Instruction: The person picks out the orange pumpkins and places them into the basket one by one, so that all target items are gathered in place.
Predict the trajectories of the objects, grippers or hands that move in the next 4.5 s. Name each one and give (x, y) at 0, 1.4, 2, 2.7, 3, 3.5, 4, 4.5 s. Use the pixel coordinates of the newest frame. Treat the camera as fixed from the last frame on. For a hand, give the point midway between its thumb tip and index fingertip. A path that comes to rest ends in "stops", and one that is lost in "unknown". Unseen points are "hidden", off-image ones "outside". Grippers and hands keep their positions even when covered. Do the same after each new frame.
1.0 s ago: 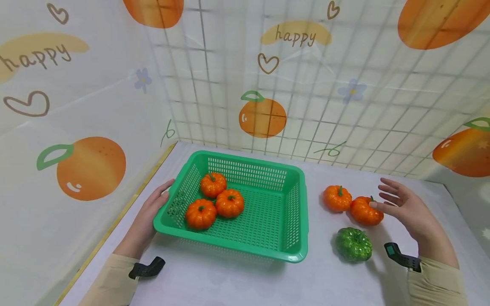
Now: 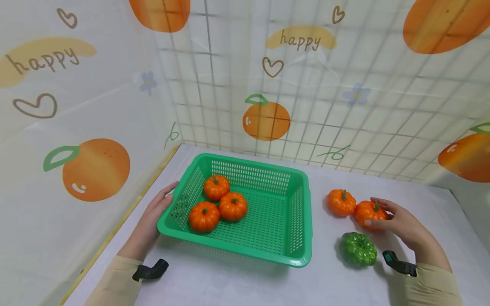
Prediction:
small orange pumpkin: (371, 215) (358, 178) (324, 170) (285, 180) (273, 186) (261, 194) (259, 196) (258, 196)
right hand: (365, 211) (354, 173) (321, 166) (282, 176) (271, 184) (259, 191) (256, 193) (255, 195)

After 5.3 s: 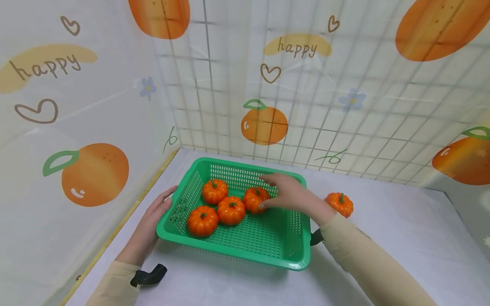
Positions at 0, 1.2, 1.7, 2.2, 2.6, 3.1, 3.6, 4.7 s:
small orange pumpkin: (338, 206) (338, 206) (338, 206) (338, 206) (338, 206) (338, 206) (342, 205) (358, 192)
right hand: (257, 191) (333, 183) (358, 187) (357, 196) (350, 202) (344, 204) (342, 205) (362, 193)

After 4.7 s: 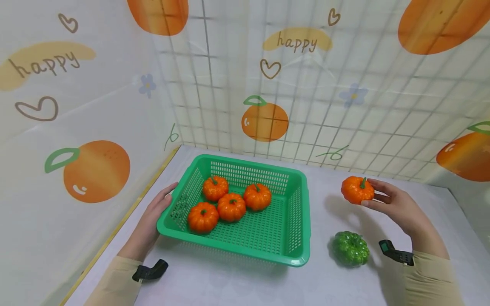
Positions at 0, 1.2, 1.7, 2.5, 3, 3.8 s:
small orange pumpkin: (358, 190) (308, 177) (283, 193) (261, 214) (257, 225) (254, 228)
right hand: (363, 190) (313, 177) (287, 191) (265, 212) (260, 222) (259, 226)

